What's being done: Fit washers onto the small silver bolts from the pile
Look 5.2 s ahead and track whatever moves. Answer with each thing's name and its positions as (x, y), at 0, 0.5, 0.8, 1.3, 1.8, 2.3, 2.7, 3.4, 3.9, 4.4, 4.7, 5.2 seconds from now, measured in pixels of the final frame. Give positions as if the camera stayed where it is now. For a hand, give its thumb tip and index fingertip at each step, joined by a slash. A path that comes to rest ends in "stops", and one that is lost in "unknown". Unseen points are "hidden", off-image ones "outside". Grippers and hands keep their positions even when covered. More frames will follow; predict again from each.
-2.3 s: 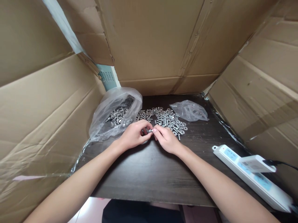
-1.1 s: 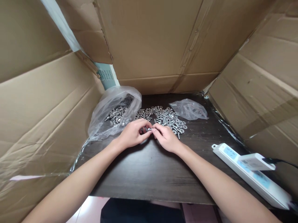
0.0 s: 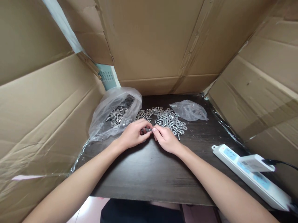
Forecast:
right hand: (153, 129)/(156, 138) (153, 130)/(150, 132) (152, 130)/(150, 132) (152, 131)/(151, 132) (153, 130)/(154, 135) (153, 130)/(152, 134) (153, 130)/(154, 136) (153, 129)/(154, 136) (153, 130)/(153, 135) (153, 129)/(156, 137) (153, 129)/(154, 135) (154, 128)/(154, 133)

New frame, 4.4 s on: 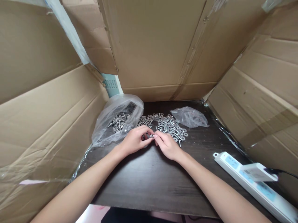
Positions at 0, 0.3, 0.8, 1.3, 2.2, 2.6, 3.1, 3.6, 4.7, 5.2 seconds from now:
right hand: (155, 135)/(157, 143) (155, 135)/(155, 141) (155, 134)/(155, 139) (155, 135)/(154, 136) (155, 135)/(154, 136) (156, 134)/(155, 138) (156, 134)/(156, 139) (158, 132)/(160, 140) stops

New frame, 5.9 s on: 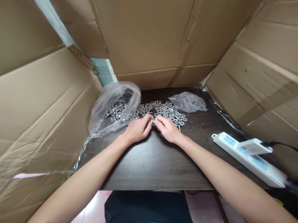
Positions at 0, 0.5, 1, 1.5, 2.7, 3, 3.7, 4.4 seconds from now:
left hand: (151, 123)/(152, 120) (151, 125)/(150, 125) (151, 125)/(150, 126) (151, 126)/(150, 128) (150, 123)/(149, 127) (151, 124)/(149, 127) (151, 122)/(149, 125) (150, 121)/(148, 124)
right hand: (155, 121)/(158, 128) (155, 123)/(159, 128) (155, 119)/(159, 128) (154, 121)/(160, 129) (156, 122)/(155, 123) (154, 120)/(155, 125) (153, 122)/(153, 123) (154, 123)/(153, 122)

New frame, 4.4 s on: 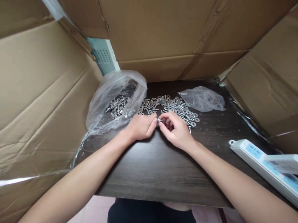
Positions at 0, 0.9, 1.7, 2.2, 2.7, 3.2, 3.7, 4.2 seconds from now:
right hand: (161, 123)/(160, 121) (161, 120)/(160, 122) (161, 120)/(160, 124) (163, 119)/(162, 123) (161, 120)/(166, 128) (162, 120)/(166, 128) (161, 122)/(162, 125) (161, 122)/(160, 120)

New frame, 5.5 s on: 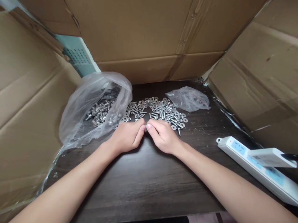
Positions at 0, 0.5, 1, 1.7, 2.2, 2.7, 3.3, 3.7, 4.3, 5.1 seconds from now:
right hand: (147, 125)/(153, 133) (148, 125)/(151, 133) (147, 125)/(150, 132) (146, 126)/(146, 128) (147, 126)/(149, 132) (147, 125)/(151, 133) (146, 127)/(147, 130) (147, 125)/(148, 128) (147, 127)/(150, 133) (146, 127)/(148, 130)

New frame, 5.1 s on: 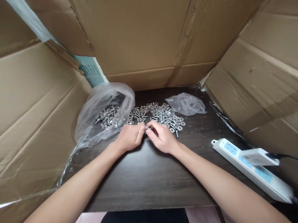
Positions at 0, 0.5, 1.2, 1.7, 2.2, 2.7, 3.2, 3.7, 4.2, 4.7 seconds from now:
left hand: (144, 127)/(141, 133) (144, 127)/(142, 133) (143, 126)/(141, 131) (143, 127)/(142, 132) (144, 127)/(141, 132) (144, 124)/(141, 131) (141, 120)/(139, 127) (141, 120)/(141, 125) stops
right hand: (147, 130)/(149, 132) (149, 131)/(148, 130) (147, 130)/(148, 130) (147, 130)/(148, 128) (147, 129)/(145, 127) (152, 127)/(147, 128) (155, 136)/(160, 141) (147, 134)/(150, 137) (149, 132)/(143, 126) (151, 131)/(146, 133)

